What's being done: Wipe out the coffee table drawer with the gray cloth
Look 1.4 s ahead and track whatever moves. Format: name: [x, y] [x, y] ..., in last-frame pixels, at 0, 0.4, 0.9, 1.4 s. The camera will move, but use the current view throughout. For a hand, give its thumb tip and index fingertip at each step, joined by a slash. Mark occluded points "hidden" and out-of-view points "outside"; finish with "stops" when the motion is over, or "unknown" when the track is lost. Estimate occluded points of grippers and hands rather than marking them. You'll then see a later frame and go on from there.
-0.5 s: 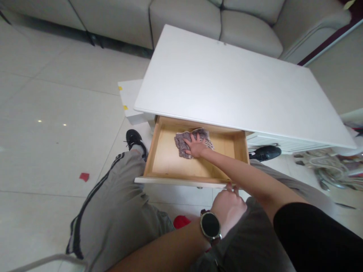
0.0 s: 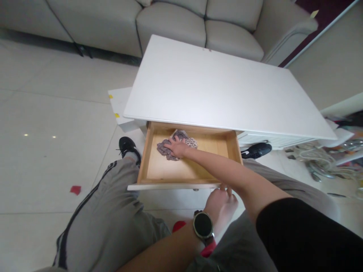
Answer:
gray patterned cloth: [176, 145] [219, 147] [210, 159] [208, 145]
right hand: [170, 154]/[163, 147] [210, 148]/[210, 138] [206, 166]/[200, 157] [210, 156]/[200, 155]

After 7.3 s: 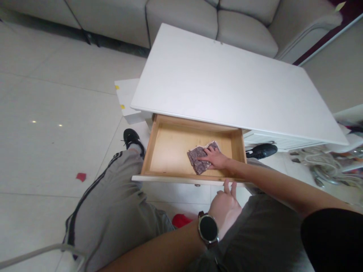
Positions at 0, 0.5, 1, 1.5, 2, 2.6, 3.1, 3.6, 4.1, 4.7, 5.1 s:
gray patterned cloth: [204, 157] [164, 163] [228, 165] [237, 181] [232, 164] [230, 148] [185, 141] [156, 138] [189, 143] [240, 143] [246, 155]
wooden drawer with white front: [195, 153] [195, 153] [195, 153] [197, 153] [199, 144] [200, 138] [204, 138] [201, 137] [198, 136] [195, 138] [196, 137]
right hand: [207, 168]/[198, 158] [166, 170]/[155, 172] [234, 175]/[230, 177] [247, 194]/[233, 176] [238, 171]/[228, 158] [231, 154]/[224, 142] [183, 148]/[176, 138] [149, 146]/[143, 136] [189, 153]/[183, 140] [242, 154]/[246, 142] [247, 157]/[251, 150]

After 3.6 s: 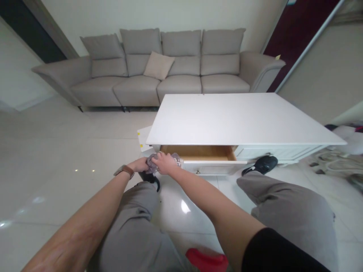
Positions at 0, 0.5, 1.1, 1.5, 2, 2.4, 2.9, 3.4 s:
gray patterned cloth: [162, 162] [186, 162] [231, 157] [242, 167] [241, 167] [228, 161] [186, 163] [174, 163]
right hand: [157, 168]/[154, 161] [187, 170]/[181, 160] [235, 166]/[235, 155] [243, 169]/[246, 162] [238, 170]/[242, 160] [224, 166]/[224, 158] [179, 169]/[177, 161] [172, 169]/[168, 161]

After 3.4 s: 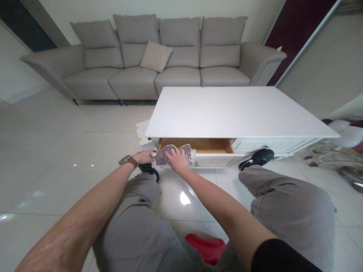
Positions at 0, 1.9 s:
right hand: [171, 161]/[167, 153] [164, 163]/[161, 151]

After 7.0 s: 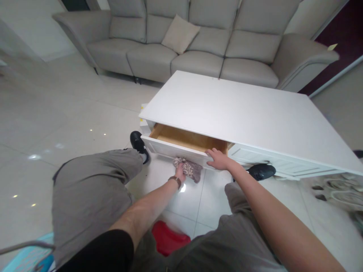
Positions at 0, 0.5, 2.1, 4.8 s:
gray patterned cloth: hidden [156, 143] [210, 156] hidden
right hand: [208, 163]/[205, 154] [208, 163]/[205, 154] [233, 152]/[229, 149] [215, 157]/[211, 153]

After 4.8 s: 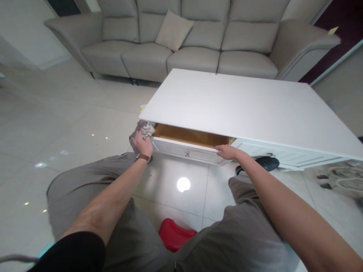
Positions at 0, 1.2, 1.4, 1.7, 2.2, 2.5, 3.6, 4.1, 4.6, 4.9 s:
gray patterned cloth: hidden [151, 138] [154, 139] [185, 144] [198, 149] [183, 146] hidden hidden [282, 92] [224, 116]
right hand: [218, 153]/[213, 149] [225, 156]/[221, 151] [226, 156]/[222, 151] [230, 153]/[223, 146] [206, 159]/[202, 141] [189, 154]/[187, 138] unknown

